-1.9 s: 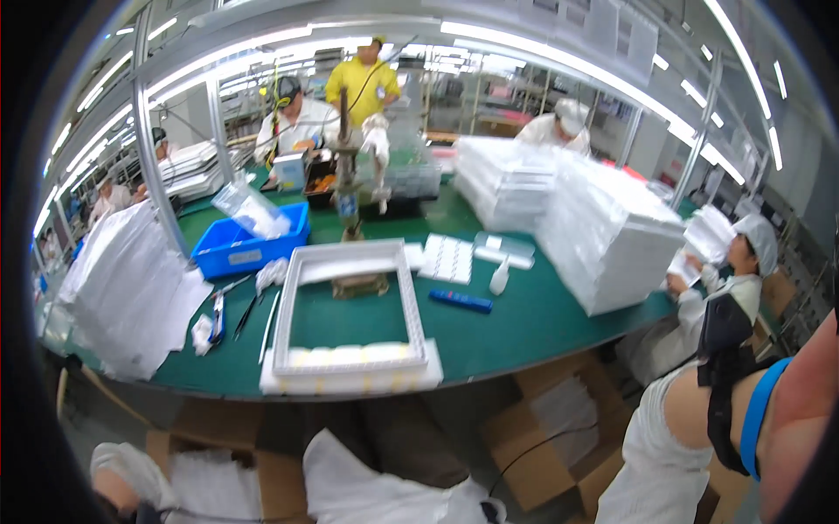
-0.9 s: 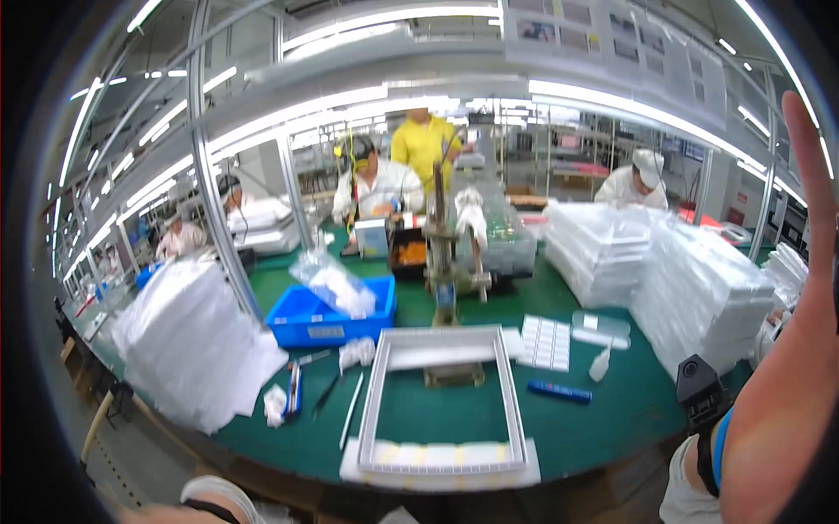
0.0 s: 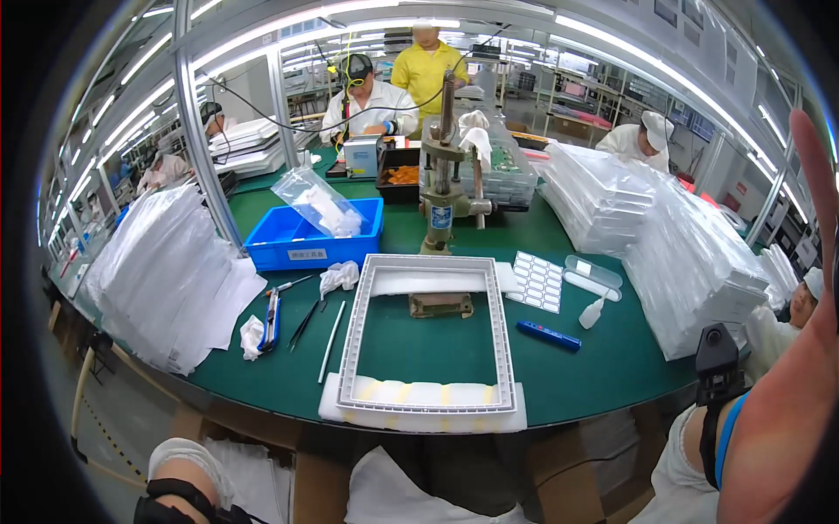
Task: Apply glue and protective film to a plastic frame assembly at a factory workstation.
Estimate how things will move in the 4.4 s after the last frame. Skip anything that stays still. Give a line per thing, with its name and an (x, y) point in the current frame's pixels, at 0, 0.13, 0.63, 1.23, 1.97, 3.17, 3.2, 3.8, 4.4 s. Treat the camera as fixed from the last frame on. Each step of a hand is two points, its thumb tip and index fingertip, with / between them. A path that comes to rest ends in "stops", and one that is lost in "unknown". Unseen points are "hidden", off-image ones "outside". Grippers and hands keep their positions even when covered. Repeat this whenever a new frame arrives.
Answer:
right hand: (577, 512)/(580, 484) (591, 514)/(594, 484) (618, 465)/(624, 436) (555, 404)/(540, 339) (534, 295)/(527, 288) (532, 318)/(529, 318) (529, 321)/(526, 321) (531, 320)/(529, 316) (498, 122)/(508, 113)

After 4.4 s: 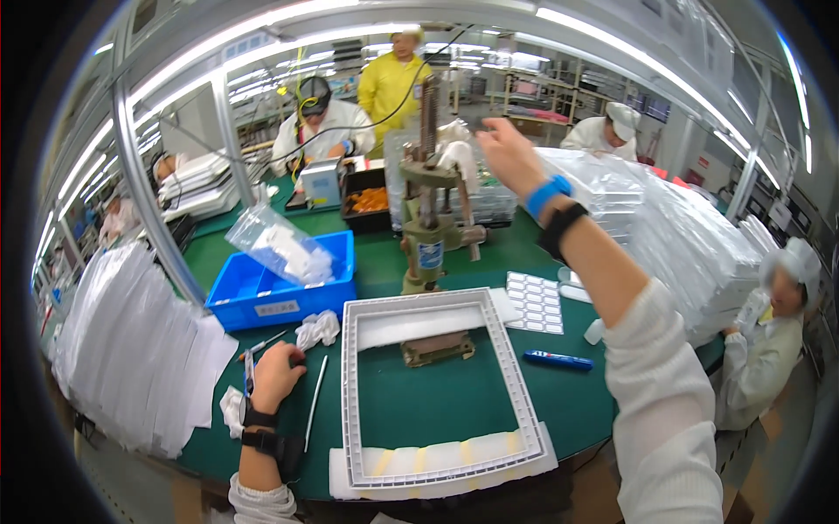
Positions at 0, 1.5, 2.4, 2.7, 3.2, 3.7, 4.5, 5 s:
cloth-wrapped hand press lever: (461, 181) (473, 186) (471, 187) (471, 187) (468, 190) (478, 204) (492, 239) (494, 247)
small dark metal piece: (296, 359) (403, 289) (411, 305) (405, 305) (416, 302) (424, 300) stops
left hand: (302, 372)/(298, 360) (397, 293)/(393, 288) (409, 307)/(406, 305) (406, 310)/(401, 306) (416, 313)/(409, 305) (424, 306)/(417, 300) stops
right hand: (480, 132)/(488, 121) (464, 106)/(450, 104) (462, 107)/(451, 105) (465, 107)/(453, 103) (463, 117)/(452, 113) (487, 137)/(474, 132) (508, 202)/(494, 199) (515, 216)/(499, 217)

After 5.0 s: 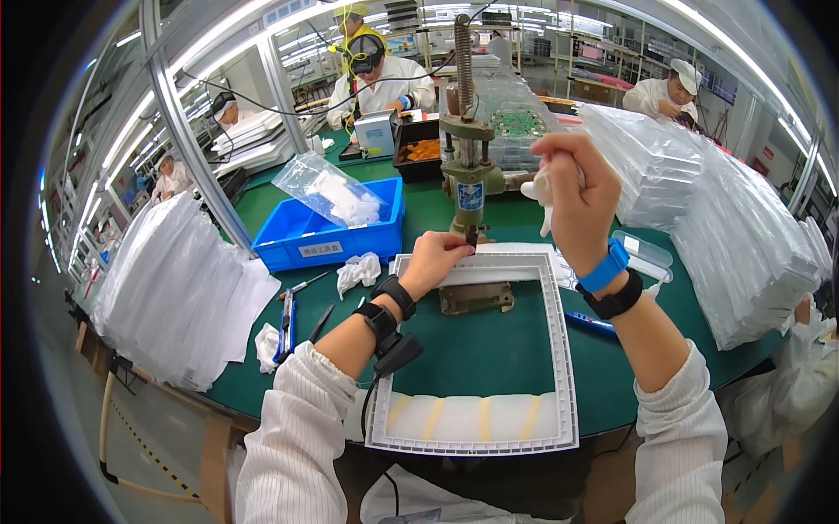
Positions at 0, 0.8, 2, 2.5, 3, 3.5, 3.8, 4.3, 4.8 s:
white rectangular plastic frame: (473, 354) (473, 357) (476, 358) (484, 355) (481, 343) (471, 348) (479, 351) (494, 361) (469, 336)
cloth-wrapped hand press lever: (539, 190) (536, 242) (532, 251) (538, 244) (522, 124) (505, 128) stops
left hand: (471, 248)/(465, 244) (471, 254)/(465, 250) (471, 257)/(465, 252) (480, 256)/(474, 250) (473, 253)/(469, 248) (465, 252)/(462, 251) (474, 249)/(469, 246) (396, 292)/(392, 291) (424, 271)/(422, 269)
right hand: (557, 153)/(539, 153) (539, 315)/(543, 314) (515, 324)/(523, 322) (517, 324)/(522, 321) (527, 69)/(512, 69) (534, 175)/(538, 157) (560, 362)/(576, 350) (569, 291)/(566, 287) (495, 263)/(486, 255)

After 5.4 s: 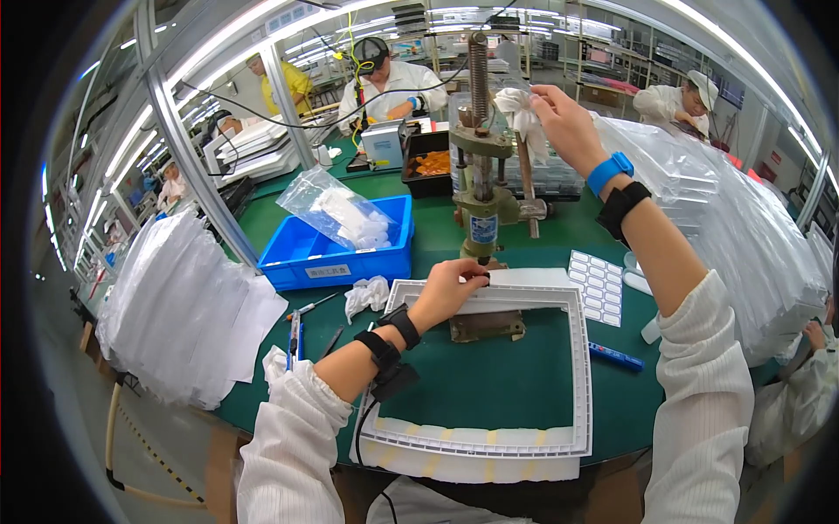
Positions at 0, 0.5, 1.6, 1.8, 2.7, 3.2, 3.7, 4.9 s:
cloth-wrapped hand press lever: (523, 144) (519, 144) (570, 241) (565, 254) (560, 268) (534, 270) (547, 254) (515, 140)
small dark metal piece: (484, 274) (474, 277) (490, 265) (485, 266) (484, 272) (466, 276) (473, 273) (458, 259)
left hand: (485, 280)/(482, 275) (479, 282)/(477, 275) (489, 273)/(485, 265) (487, 275)/(482, 267) (489, 279)/(485, 270) (472, 282)/(466, 274) (475, 276)/(471, 269) (456, 264)/(452, 256)
right hand: (535, 97)/(532, 93) (490, 89)/(497, 90) (586, 250)/(582, 246) (577, 274)/(579, 268) (534, 352)/(548, 339) (518, 347)/(527, 343) (539, 335)/(548, 329) (590, 360)/(604, 368)

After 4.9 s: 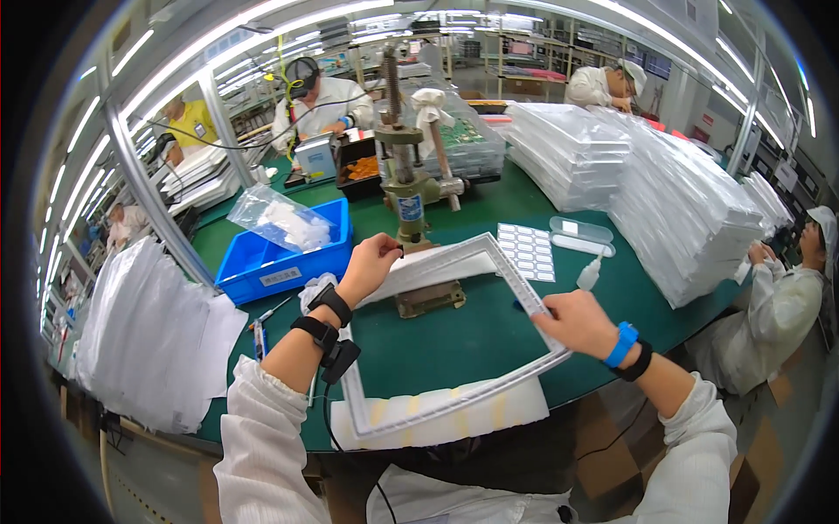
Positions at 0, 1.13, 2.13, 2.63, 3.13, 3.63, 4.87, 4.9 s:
white rectangular plastic frame: (443, 335) (450, 355) (449, 351) (446, 352) (451, 344) (454, 348) (455, 335) (447, 337)
cloth-wrapped hand press lever: (435, 135) (435, 135) (441, 135) (445, 132) (464, 219) (478, 248) (465, 127) (453, 128)
small dark metal piece: (400, 249) (419, 256) (416, 264) (418, 259) hidden hidden hidden hidden
left hand: (399, 252)/(394, 247) (418, 260)/(415, 256) (426, 265)/(421, 260) (422, 264)/(416, 260) (424, 260)/(419, 255) (430, 260)/(427, 254) (431, 264)/(427, 261) (426, 264)/(421, 262)
right hand: (535, 313)/(552, 320) (453, 265)/(448, 257) (413, 69)/(419, 69) (426, 78)/(420, 86) (494, 265)/(486, 276) (488, 307)/(487, 312) (471, 139)/(472, 134) (474, 163)/(479, 156)

